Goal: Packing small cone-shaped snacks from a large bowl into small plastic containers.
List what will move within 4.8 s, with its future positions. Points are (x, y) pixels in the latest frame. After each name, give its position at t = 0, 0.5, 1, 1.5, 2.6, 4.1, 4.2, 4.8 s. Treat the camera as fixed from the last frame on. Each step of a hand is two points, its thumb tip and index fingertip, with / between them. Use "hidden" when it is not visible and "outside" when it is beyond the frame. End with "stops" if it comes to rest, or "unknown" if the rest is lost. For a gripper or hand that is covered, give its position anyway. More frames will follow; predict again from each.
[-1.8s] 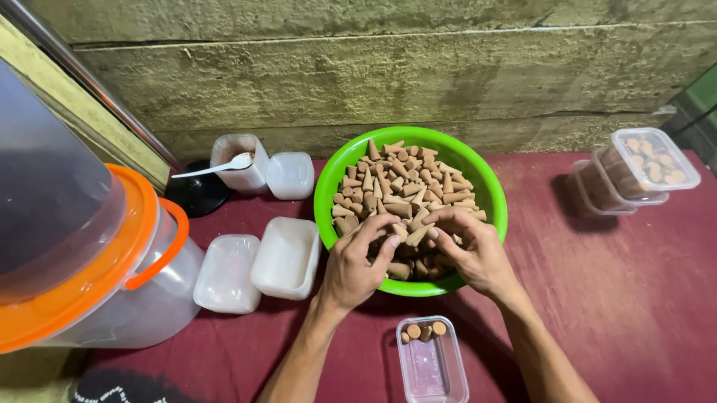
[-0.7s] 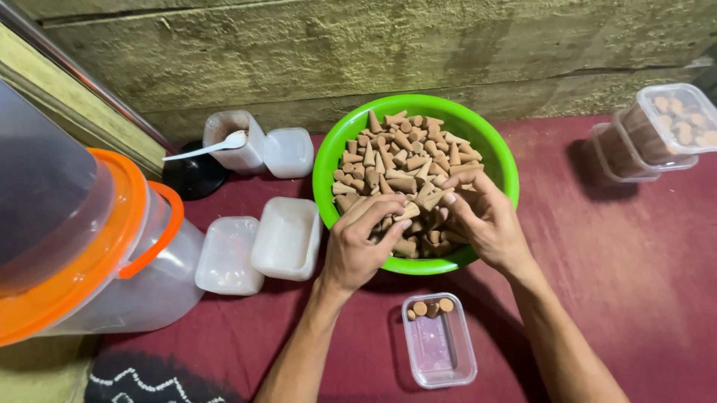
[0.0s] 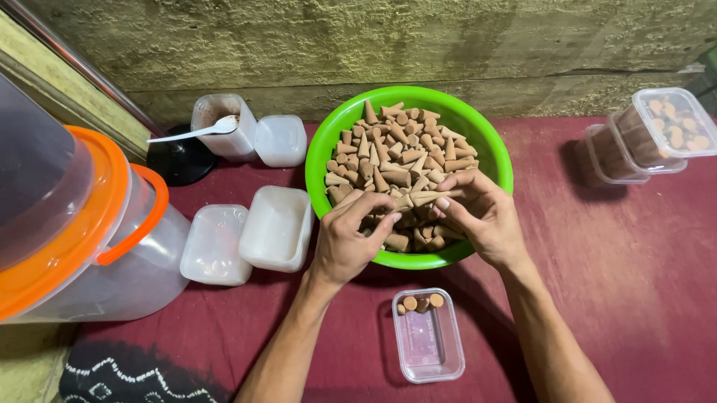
tan cone snack: (402, 203) (404, 204) (405, 207) (404, 208) (401, 210) (425, 271) (427, 302) (436, 325)
tan cone snack: (426, 198) (428, 202) (428, 206) (426, 206) (422, 209) (455, 265) (455, 288) (471, 314)
left hand: (393, 213)/(395, 207) (393, 209)/(396, 208) (393, 209)/(395, 204) (394, 210)/(394, 204) (393, 214)/(395, 212) (411, 273)/(420, 265) (412, 304)/(419, 294) (431, 329)/(438, 325)
right hand: (439, 202)/(441, 185) (433, 212)/(433, 195) (432, 216)/(433, 198) (431, 220)/(432, 202) (426, 224)/(426, 207) (449, 278)/(449, 254) (454, 296)/(452, 278) (475, 317)/(475, 301)

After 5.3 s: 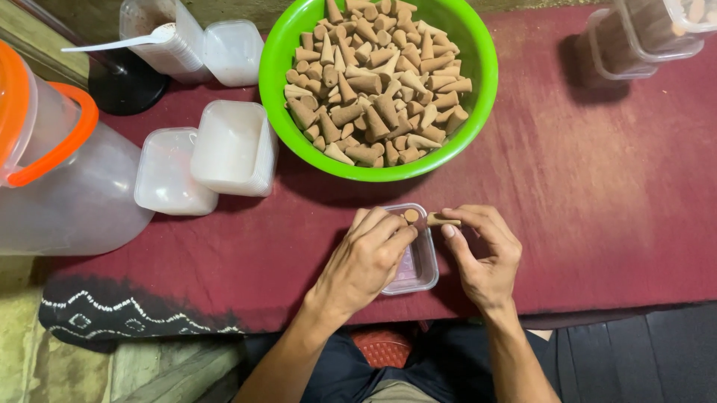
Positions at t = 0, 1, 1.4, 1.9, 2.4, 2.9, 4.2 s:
left hand: (403, 238)/(414, 238) (411, 235)/(415, 236) (419, 240)/(411, 236) (420, 238)/(417, 235) (422, 234)/(411, 237) (420, 230)/(408, 232) (404, 240)/(405, 212)

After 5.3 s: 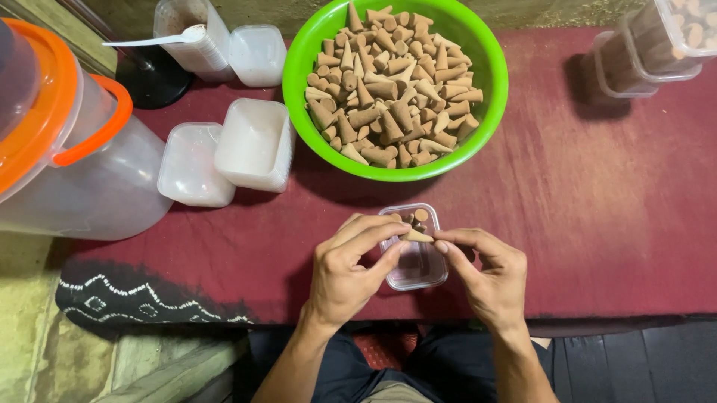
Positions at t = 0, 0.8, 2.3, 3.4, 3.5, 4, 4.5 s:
left hand: (407, 239)/(411, 229) (411, 231)/(405, 240) (412, 229)/(411, 230) (409, 225)/(412, 215) (407, 226)/(410, 216) (416, 225)/(419, 219) (407, 221)/(403, 212)
right hand: (438, 243)/(437, 235) (448, 229)/(444, 223) (449, 231)/(445, 225) (452, 232)/(448, 227) (452, 231)/(449, 227) (454, 232)/(451, 228) (456, 227)/(452, 223)

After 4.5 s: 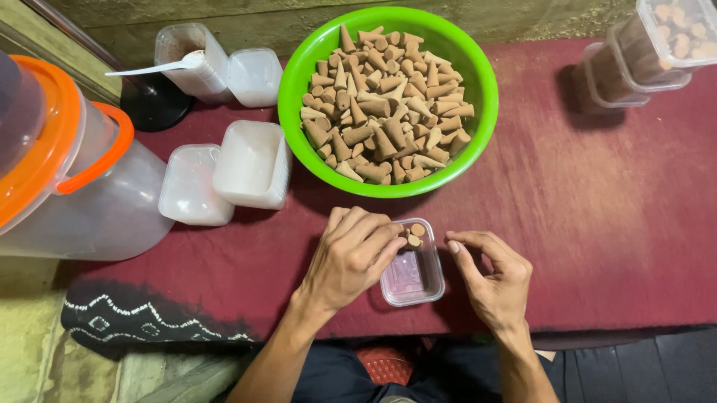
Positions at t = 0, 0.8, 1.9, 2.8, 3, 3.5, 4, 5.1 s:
left hand: (403, 238)/(399, 230) (383, 95)/(374, 96) (359, 98)/(366, 84) (357, 82)/(354, 72) (358, 85)/(358, 74) (356, 95)/(356, 84) stops
right hand: (453, 243)/(449, 239) (433, 90)/(438, 92) (422, 88)/(414, 71) (385, 100)/(378, 80) (386, 98)/(378, 82) (423, 82)/(416, 72) (414, 98)/(416, 83) (423, 87)/(419, 86)

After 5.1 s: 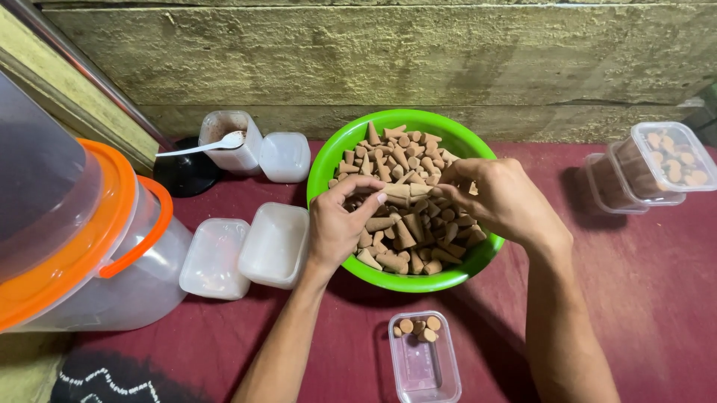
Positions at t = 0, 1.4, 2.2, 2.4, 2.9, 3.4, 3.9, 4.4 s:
tan cone snack: (397, 191) (400, 201) (402, 208) (403, 208) (401, 207) (401, 207) (396, 207) (379, 219)
tan cone snack: hidden hidden hidden hidden (443, 151) (446, 151) (455, 152) (462, 238)
left hand: (381, 195)/(382, 186) (390, 201)/(388, 194) (391, 207)/(396, 200) (390, 206)/(396, 199) (389, 204)/(394, 197) (389, 203)/(394, 197) (390, 205)/(393, 199) (375, 213)/(379, 209)
right hand: (443, 194)/(439, 191) (423, 204)/(418, 196) (430, 172)/(430, 169) (441, 164)/(435, 158) (460, 165)/(432, 131) (448, 165)/(446, 137) (450, 165)/(448, 136) (458, 244)/(457, 213)

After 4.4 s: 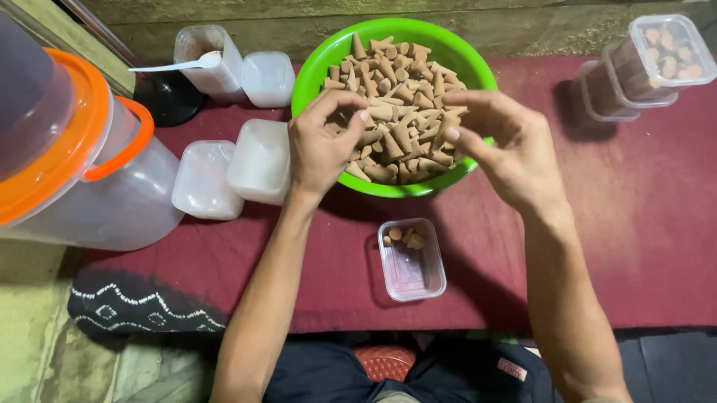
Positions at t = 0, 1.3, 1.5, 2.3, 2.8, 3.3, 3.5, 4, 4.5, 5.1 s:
tan cone snack: (365, 119) (407, 243) (408, 244) (403, 247) stops
tan cone snack: (447, 128) (457, 224) (455, 224) (451, 227) (440, 155) (421, 121) (422, 128) (421, 130) (428, 130) (421, 135)
left hand: (361, 113)/(364, 108) (403, 247)/(396, 250) (408, 243)/(397, 249) (403, 251)/(397, 249) (396, 148)/(401, 140) (398, 136)/(406, 117) (405, 148)/(410, 128) (400, 141)/(408, 130) (402, 134)/(412, 127) (406, 141)/(411, 132)
right hand: (443, 132)/(442, 102) (451, 223)/(457, 206) (448, 225)/(457, 209) (446, 227)/(453, 209) (435, 156)/(444, 134) (418, 122)/(426, 103) (418, 130)/(425, 113) (417, 133)/(425, 117) (422, 130)/(429, 121) (421, 136)/(424, 118)

